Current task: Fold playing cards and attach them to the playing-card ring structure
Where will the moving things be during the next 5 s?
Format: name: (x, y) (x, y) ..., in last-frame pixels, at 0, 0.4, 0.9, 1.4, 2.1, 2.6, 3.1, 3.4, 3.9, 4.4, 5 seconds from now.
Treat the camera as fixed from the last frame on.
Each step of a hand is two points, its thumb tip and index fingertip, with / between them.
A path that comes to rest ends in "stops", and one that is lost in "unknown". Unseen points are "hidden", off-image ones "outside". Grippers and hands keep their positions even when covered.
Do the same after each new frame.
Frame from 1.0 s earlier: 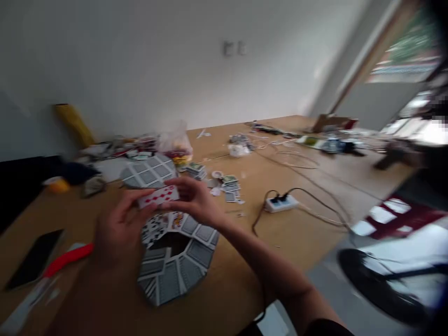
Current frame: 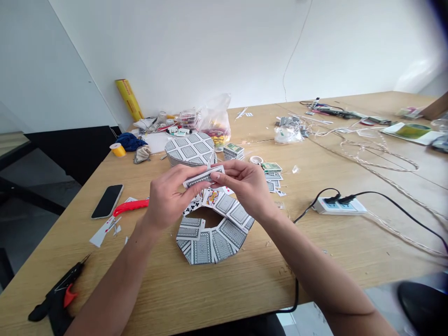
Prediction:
ten of diamonds playing card: (204, 176) (204, 175) (204, 177) (208, 178) (206, 185) (200, 191) (201, 190) (200, 190) (202, 189) (214, 180) (212, 178)
left hand: (208, 185)/(210, 170) (205, 178)/(206, 171) (205, 177)/(207, 172) (210, 180)/(209, 175) (214, 186)/(211, 181) (210, 196)/(208, 199) (211, 191)/(206, 200) (209, 192)/(201, 200) (216, 191)/(187, 201) (208, 190)/(198, 199) (198, 174)/(197, 190)
right hand: (211, 175)/(211, 170) (209, 177)/(211, 172) (207, 176)/(210, 175) (206, 183)/(223, 202) (207, 181)/(216, 203) (202, 193)/(212, 205) (204, 191)/(216, 203) (203, 191)/(215, 203) (206, 188)/(215, 200) (212, 177)/(227, 194) (210, 182)/(213, 183)

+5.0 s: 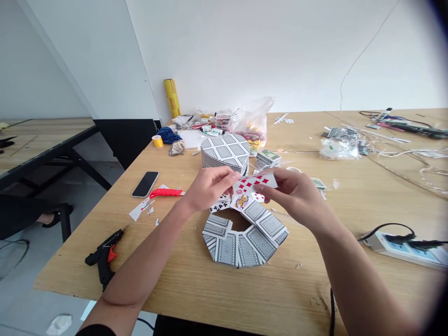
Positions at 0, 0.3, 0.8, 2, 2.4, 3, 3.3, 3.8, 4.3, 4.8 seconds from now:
ten of diamonds playing card: (254, 182) (249, 179) (252, 176) (248, 192) (246, 191) (243, 200) (244, 200) (245, 184) (247, 183) (250, 185)
left hand: (242, 175)/(235, 191) (238, 167)/(227, 184) (240, 179)/(245, 174) (251, 189)/(247, 187) (251, 182)/(241, 183) (249, 184)/(246, 191) (251, 181)/(248, 189) (251, 179)/(244, 184) (249, 177)/(237, 188) (240, 171)/(235, 181)
right hand: (253, 185)/(252, 187) (252, 188)/(261, 162) (253, 180)/(253, 169) (247, 192)/(244, 194) (244, 195)/(246, 190) (245, 186)/(249, 190) (248, 181)/(252, 189) (247, 184)/(248, 187) (251, 179)/(256, 189) (267, 179)/(274, 189)

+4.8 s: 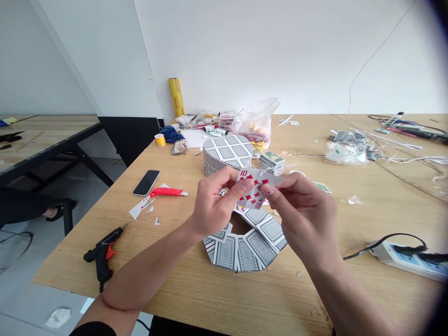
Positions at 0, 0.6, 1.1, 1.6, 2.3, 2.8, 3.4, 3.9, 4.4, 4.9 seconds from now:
ten of diamonds playing card: (252, 188) (227, 176) (231, 188) (228, 178) (243, 180) (245, 174) (226, 191) stops
torn half of a diamonds card: hidden (267, 179) (254, 186) (247, 200) stops
red utility knife: (167, 191) (167, 191) (167, 191) (167, 191) (167, 191) (167, 191) (167, 191) (167, 191) (157, 194) (184, 189)
left hand: (242, 172)/(237, 183) (235, 178)/(227, 185) (241, 195)/(238, 185) (233, 182)/(238, 176) (241, 185)/(240, 177) (236, 182)/(234, 167) (219, 195)/(216, 192) (196, 187)/(195, 186) (188, 197)/(185, 192) (194, 186)/(194, 182)
right hand: (270, 181)/(277, 192) (269, 179)/(265, 175) (253, 191)/(253, 182) (257, 190)/(252, 187) (255, 186)/(253, 176) (259, 183)/(256, 171) (258, 203)/(259, 196) (259, 197)/(257, 193) (260, 208)/(258, 198) (257, 204)/(255, 196)

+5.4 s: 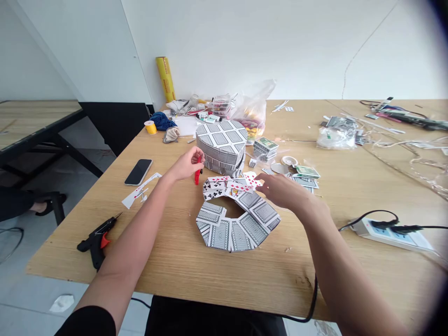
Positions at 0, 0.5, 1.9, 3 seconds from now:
red utility knife: (198, 174) (193, 172) (198, 170) (238, 194)
red-suited playing card: (252, 179) (252, 179) (250, 182) (246, 170)
left hand: (204, 167)/(203, 158) (209, 159)/(200, 169) (212, 164)/(200, 171) (231, 152)/(222, 157)
right hand: (259, 188)/(255, 183) (271, 186)/(259, 180) (248, 181)/(247, 181) (244, 175)/(246, 162)

